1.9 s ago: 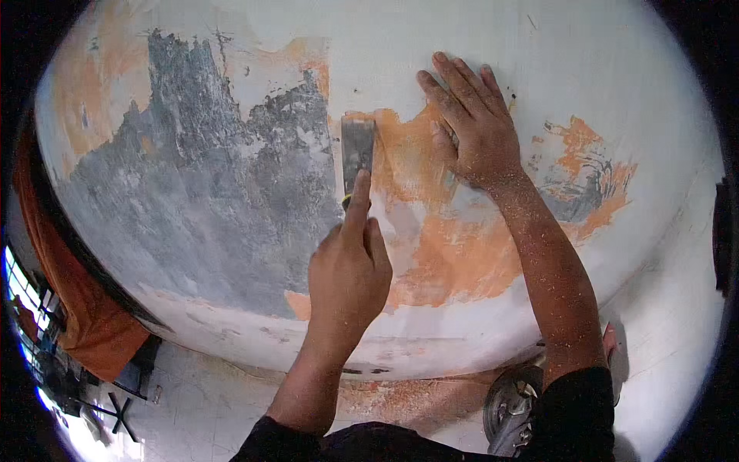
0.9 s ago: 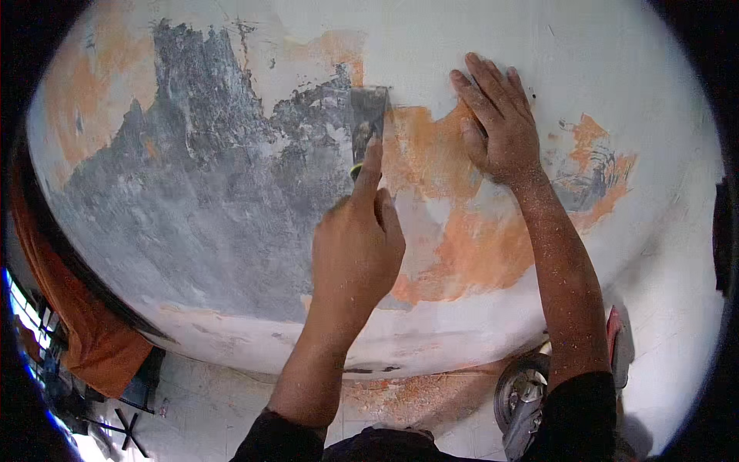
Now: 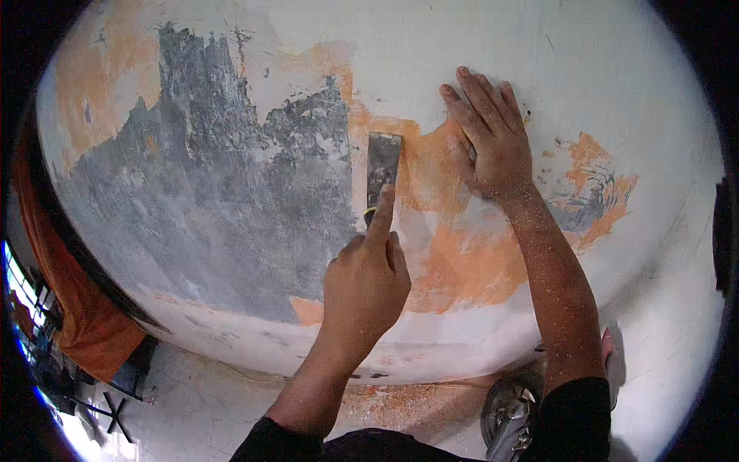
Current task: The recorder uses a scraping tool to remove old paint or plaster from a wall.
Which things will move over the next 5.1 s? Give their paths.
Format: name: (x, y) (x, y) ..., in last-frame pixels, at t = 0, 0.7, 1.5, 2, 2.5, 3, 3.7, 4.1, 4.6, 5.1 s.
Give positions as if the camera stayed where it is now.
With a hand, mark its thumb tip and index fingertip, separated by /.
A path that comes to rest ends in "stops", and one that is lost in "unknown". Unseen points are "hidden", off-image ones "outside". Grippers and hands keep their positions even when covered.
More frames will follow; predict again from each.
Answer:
metal paint scraper with black and yellow handle: (380, 187) (372, 199) (359, 161) (359, 167) (373, 150) (386, 155) (404, 145) (416, 174) (419, 158) (410, 191)
left hand: (394, 239)/(381, 186) (390, 242)/(376, 187) (371, 211)/(366, 164) (374, 213)/(367, 169) (391, 199)/(380, 151) (404, 205)/(390, 160) (421, 210)/(403, 156) (428, 227)/(420, 187) (437, 202)/(423, 155) (428, 229)/(417, 188)

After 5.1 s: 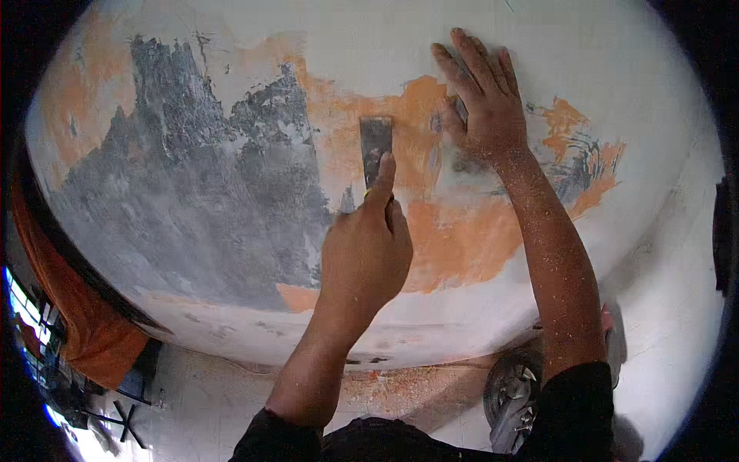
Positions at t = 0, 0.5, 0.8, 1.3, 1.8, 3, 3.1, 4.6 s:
metal paint scraper with black and yellow handle: (374, 169) (371, 155) (388, 160) (382, 116) (392, 127) (408, 150) (410, 153) (398, 151)
left hand: (394, 206)/(382, 166) (393, 194)/(380, 153) (407, 187)/(393, 145) (401, 169)/(388, 126) (412, 163)/(396, 111) (347, 100)/(340, 41) (349, 100)/(340, 40) unknown
right hand: (449, 96)/(435, 48) (443, 93)/(432, 44) (446, 98)/(437, 49) (440, 98)/(431, 47) (436, 146)/(441, 98) (406, 211)/(417, 173) (407, 214)/(418, 175) (396, 205)/(403, 169)

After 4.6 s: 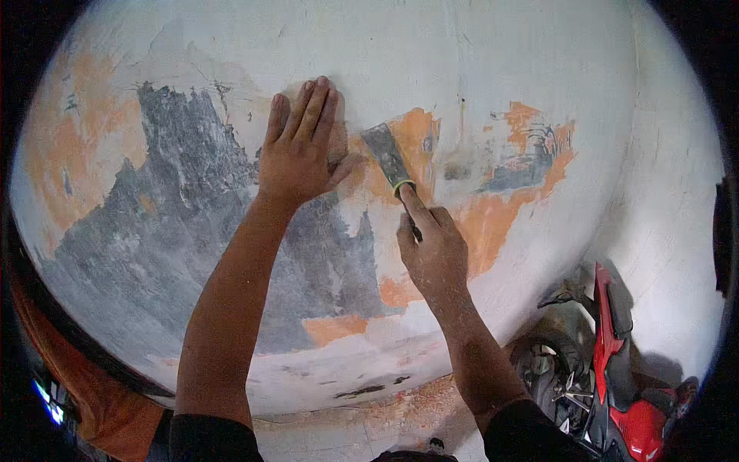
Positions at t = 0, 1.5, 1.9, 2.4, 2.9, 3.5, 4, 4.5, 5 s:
metal paint scraper with black and yellow handle: (397, 173) (393, 181) (403, 166) (410, 156) (414, 147) (434, 136) (438, 154) (437, 178) (426, 140)
right hand: (404, 217)/(404, 186) (395, 222)/(398, 185) (405, 205)/(408, 175) (418, 204)/(421, 172) (420, 196)/(424, 168) (434, 186)/(439, 157) (444, 197)/(450, 166) (443, 205)/(447, 179) (429, 198)/(432, 165)

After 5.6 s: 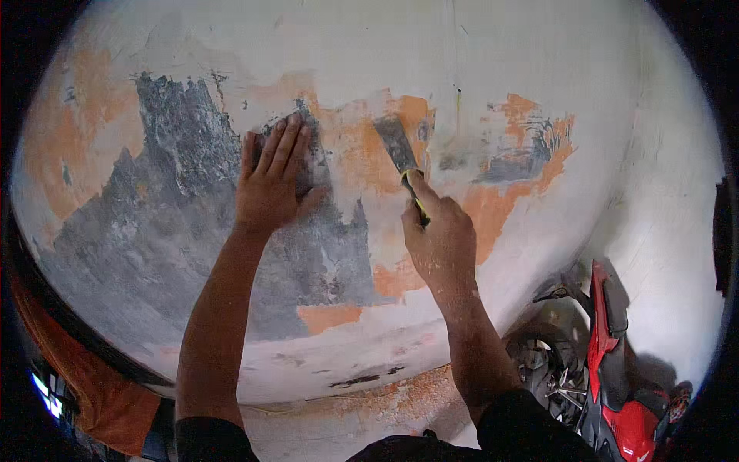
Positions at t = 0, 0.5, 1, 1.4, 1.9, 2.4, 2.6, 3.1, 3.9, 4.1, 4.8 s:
metal paint scraper with black and yellow handle: (405, 164) (410, 104) (417, 171) (437, 168) (440, 123) (436, 156) (439, 132) (435, 140) (425, 149) (428, 142) (412, 135)
left hand: (325, 187)/(308, 129) (326, 180)/(301, 118) (331, 162)/(309, 95) unknown
right hand: (407, 194)/(412, 163) (416, 154)/(422, 127) (423, 200)/(427, 173) (444, 200)/(451, 176) (445, 164)/(451, 142) (448, 188)/(452, 159) (448, 178)/(452, 148) (443, 183)/(447, 157) (431, 182)/(436, 154) (434, 184)/(439, 155) (418, 175)/(425, 146)

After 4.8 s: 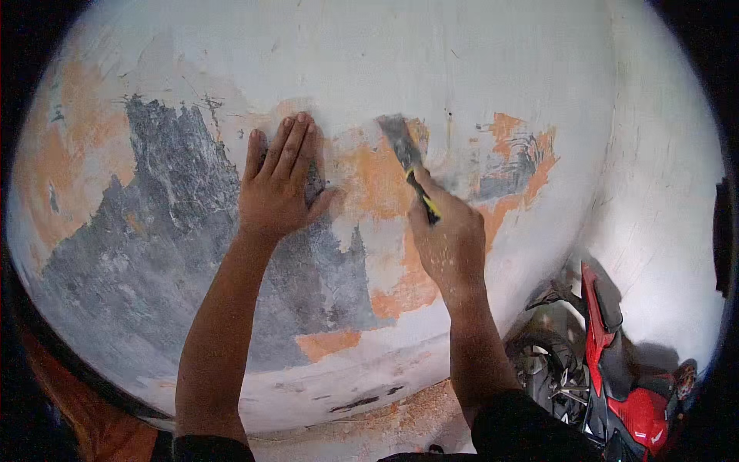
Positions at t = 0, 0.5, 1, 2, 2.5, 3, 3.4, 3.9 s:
metal paint scraper with black and yellow handle: (410, 162) (382, 161) (368, 188) (345, 137) (341, 175) (347, 179) (364, 178) (367, 196)
left hand: (336, 186)/(315, 124) (337, 179)/(297, 117) (339, 180)/(297, 117) (342, 178)/(302, 115) (338, 180)/(298, 117) stops
right hand: (418, 201)/(422, 171) (393, 206)/(396, 176) (378, 222)/(381, 190) (350, 192)/(358, 162) (344, 217)/(354, 193) (349, 215)/(356, 187) (369, 224)/(375, 188) (373, 227)/(379, 193)

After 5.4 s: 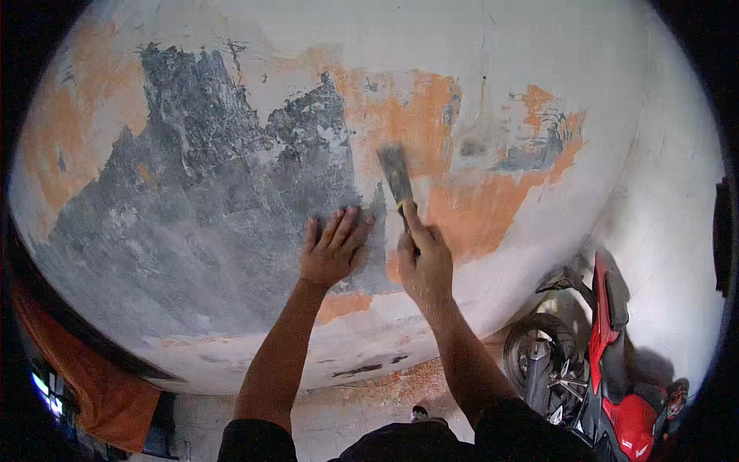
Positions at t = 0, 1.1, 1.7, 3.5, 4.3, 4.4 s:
metal paint scraper with black and yellow handle: (402, 194) (371, 243) (381, 234) (378, 247) (377, 239) (386, 258)
left hand: (366, 246)/(362, 214) (347, 245)/(325, 218) (353, 257)/(336, 220) (358, 261)/(342, 224) stops
right hand: (406, 239)/(409, 204) (375, 287)/(379, 254) (380, 279)/(386, 247) (384, 286)/(385, 256) (380, 277)/(380, 246) (383, 285)/(384, 258)

